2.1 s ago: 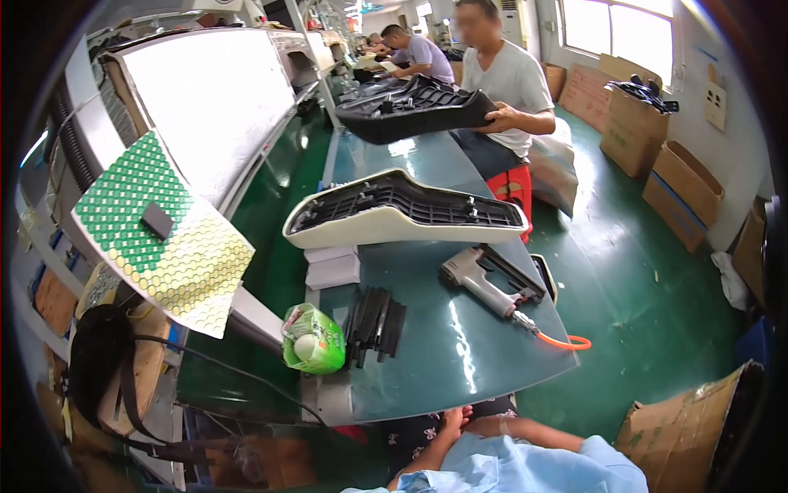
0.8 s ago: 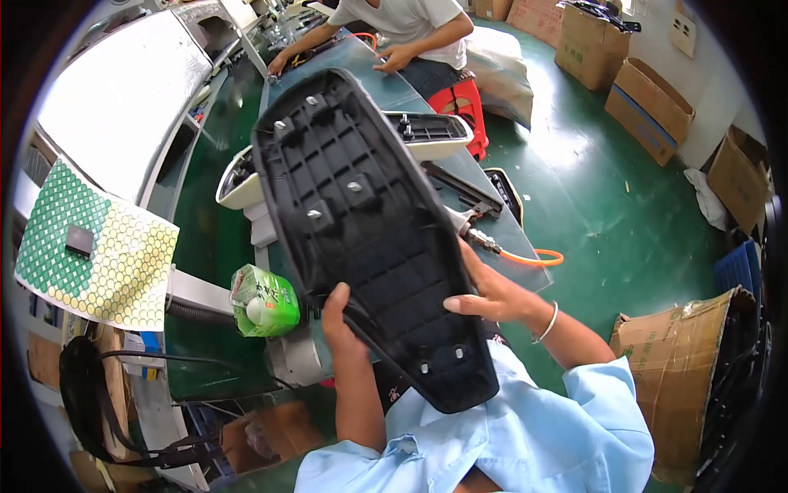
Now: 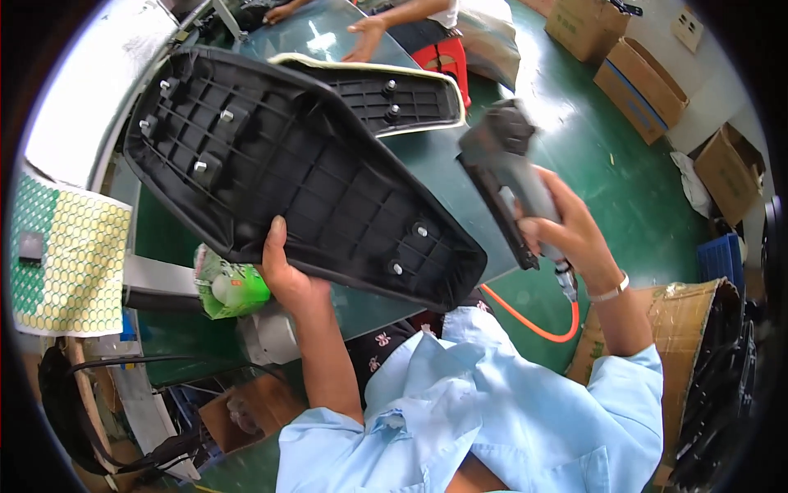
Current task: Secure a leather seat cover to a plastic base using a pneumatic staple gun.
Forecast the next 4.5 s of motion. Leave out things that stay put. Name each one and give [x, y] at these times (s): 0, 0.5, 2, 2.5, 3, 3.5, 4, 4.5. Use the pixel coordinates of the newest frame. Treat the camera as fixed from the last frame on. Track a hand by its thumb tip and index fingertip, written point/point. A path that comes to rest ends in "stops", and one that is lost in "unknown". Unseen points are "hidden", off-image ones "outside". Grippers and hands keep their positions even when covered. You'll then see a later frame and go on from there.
black leather seat with ribbed plastic base: [295, 179] [360, 142] [419, 148] [403, 148] [389, 147] [364, 156] [318, 167] [330, 164]
grey pneumatic staple gun: [511, 166] [553, 298] [514, 277] [531, 267] [519, 271] [515, 275] [511, 280] [505, 281]
left hand: [272, 222]/[273, 199] [355, 158]/[298, 134] [397, 132]/[321, 88] [384, 144]/[293, 106] [370, 152]/[277, 119] [345, 167]/[286, 145] [316, 205]/[288, 189] [324, 194]/[294, 181]
right hand: [520, 227]/[510, 179] [563, 337]/[556, 296] [540, 311]/[536, 279] [531, 320]/[533, 305] [520, 323]/[522, 306] [514, 325]/[515, 321] [510, 329]/[504, 317] [510, 329]/[509, 313]

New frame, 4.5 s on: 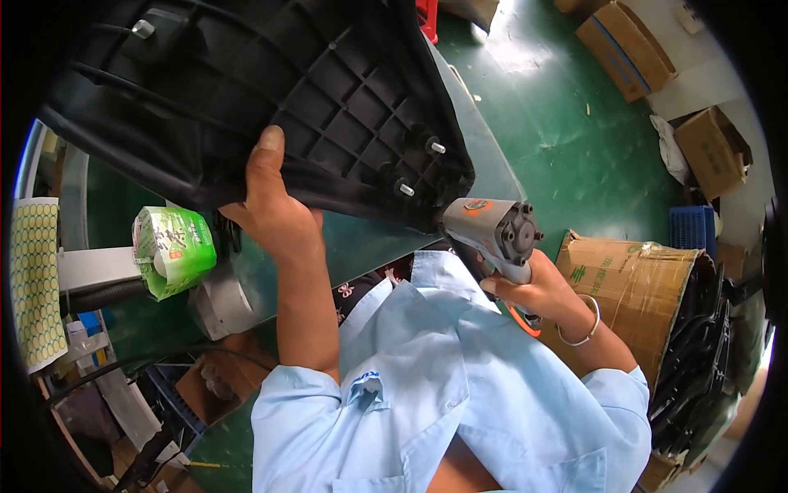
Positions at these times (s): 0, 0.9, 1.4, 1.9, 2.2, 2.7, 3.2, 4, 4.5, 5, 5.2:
black leather seat with ribbed plastic base: [277, 99] [324, 83] [380, 77] [407, 68] [426, 70] [280, 92] [265, 128] [308, 146] [298, 165] stops
grey pneumatic staple gun: [492, 234] [528, 233] [502, 222] [520, 232] [494, 230] [540, 226] [519, 224] [537, 211] [519, 230] [487, 235] [479, 243]
left hand: [264, 133]/[231, 122] [282, 92]/[218, 76] [327, 63]/[264, 30] [360, 26]/outside [390, 18]/outside [327, 153]/[298, 146] [100, 301]/[100, 200] [132, 231]/[140, 197] [149, 264]/[151, 223] [171, 271]/[172, 223] [175, 260]/[177, 217]
right hand: [489, 283]/[488, 264] [517, 277]/[520, 250] [519, 254]/[511, 222] [529, 267]/[524, 223] [524, 257]/[515, 213] [527, 264]/[509, 243] [506, 269]/[495, 243] [517, 251]/[512, 240] [499, 277]/[494, 263] [471, 294]/[471, 286] [470, 304]/[459, 277]

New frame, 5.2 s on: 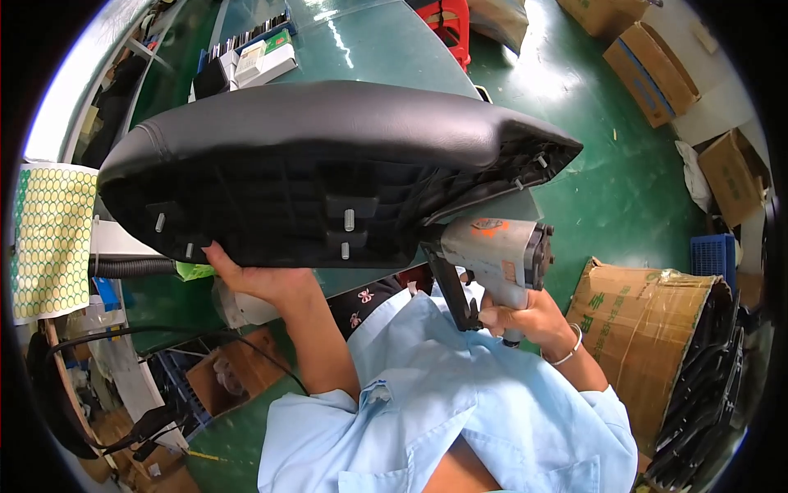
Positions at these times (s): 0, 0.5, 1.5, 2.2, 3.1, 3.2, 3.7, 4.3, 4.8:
black leather seat with ribbed plastic base: [326, 170] [339, 169] [386, 228] [393, 201] [422, 191] [431, 193] [422, 191] [411, 179] [423, 97]
grey pneumatic staple gun: [495, 256] [478, 252] [518, 262] [519, 259] [487, 284] [490, 284] [461, 310] [453, 319] [546, 273]
left hand: [207, 246]/[213, 208] [221, 234]/[228, 197] [219, 287]/[213, 260] [276, 301]/[263, 288] [352, 311]/[333, 283] [367, 312]/[336, 276] [366, 304]/[336, 267] [462, 71]/[432, 58] [333, 30]/[345, 19]
right hand: [483, 314]/[475, 288] [474, 313]/[464, 288] [493, 292]/[491, 281] [506, 309]/[509, 271] [477, 335]/[489, 327] [478, 340]/[490, 333] [456, 369]/[455, 349] [450, 366]/[454, 343] [518, 323]/[523, 302]

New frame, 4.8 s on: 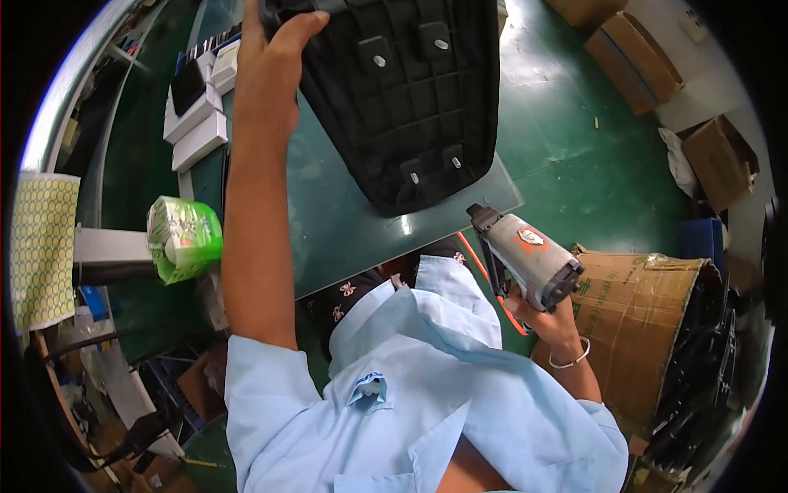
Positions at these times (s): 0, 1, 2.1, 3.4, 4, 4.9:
black leather seat with ribbed plastic base: [400, 86] [437, 93] [262, 157] [321, 139] [379, 154] [375, 181]
grey pneumatic staple gun: [529, 259] [506, 243] [471, 250] [508, 239] [517, 251] [512, 239]
left hand: [309, 22]/[321, 11] [346, 63]/[277, 12] [237, 231]/[222, 207] [172, 202]/[205, 138] [296, 193]/[306, 152] [502, 435]/[460, 435]
right hand: [502, 309]/[507, 288] [488, 288]/[494, 272] [462, 303]/[447, 282] [494, 292]/[482, 269] [489, 297]/[492, 276] [494, 286]/[503, 276]

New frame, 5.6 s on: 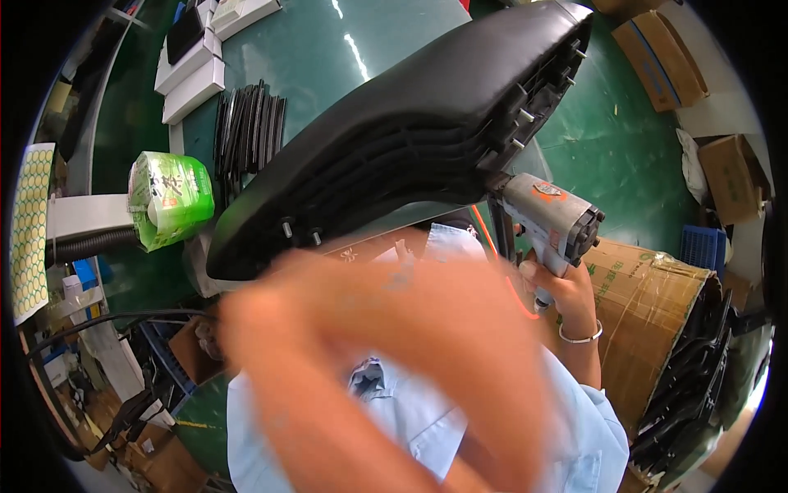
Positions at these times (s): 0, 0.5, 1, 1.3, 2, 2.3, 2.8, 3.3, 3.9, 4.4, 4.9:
black leather seat with ribbed plastic base: [406, 145] [405, 145] [420, 141] [427, 153] [404, 147] [399, 149] [403, 135] [366, 106] [374, 94] stops
grey pneumatic staple gun: [548, 219] [549, 216] [549, 234] [533, 224] [503, 224] [483, 236] [474, 238] [551, 181] [599, 160] [583, 152] [582, 153]
left hand: [227, 378]/[264, 290] [233, 253]/[220, 222] [282, 273]/[257, 245] [299, 288]/[272, 263] [302, 276]/[274, 253] [303, 273]/[275, 249] [319, 248]/[287, 221] [266, 228]/[240, 215] [486, 202]/[461, 164] [235, 81]/[229, 82] [238, 112]/[232, 116]
right hand: [521, 268]/[525, 241] [523, 264]/[527, 233] [525, 278]/[534, 258] [512, 261]/[525, 249] [487, 278]/[487, 239] [467, 296]/[471, 265] [461, 302]/[462, 261] [503, 243]/[505, 186] [545, 234]/[530, 146] [550, 193]/[547, 162] [551, 191]/[546, 196]

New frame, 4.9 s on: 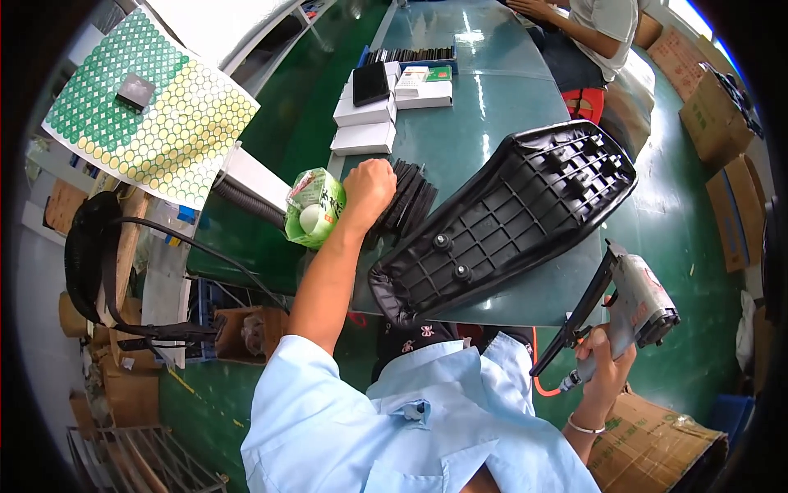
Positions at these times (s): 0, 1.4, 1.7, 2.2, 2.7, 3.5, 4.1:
black leather seat with ribbed plastic base: [511, 219] [511, 219] [511, 219] [511, 219] [511, 219] [520, 252] [522, 263]
grey pneumatic staple gun: [630, 306] [649, 316] [647, 323] [697, 362] [636, 277] [556, 349] [578, 340]
left hand: [393, 175]/[386, 175] [573, 294]/[568, 282] [587, 303]/[584, 292] [642, 296]/[637, 256] [404, 205]/[406, 192] [401, 295]/[402, 270] [399, 317]/[400, 297]
right hand: [599, 330]/[595, 333] [609, 359]/[609, 302] [603, 367]/[605, 309] [596, 387]/[623, 347] [592, 304]/[599, 278] [523, 389]/[536, 369] [547, 380]/[561, 354]

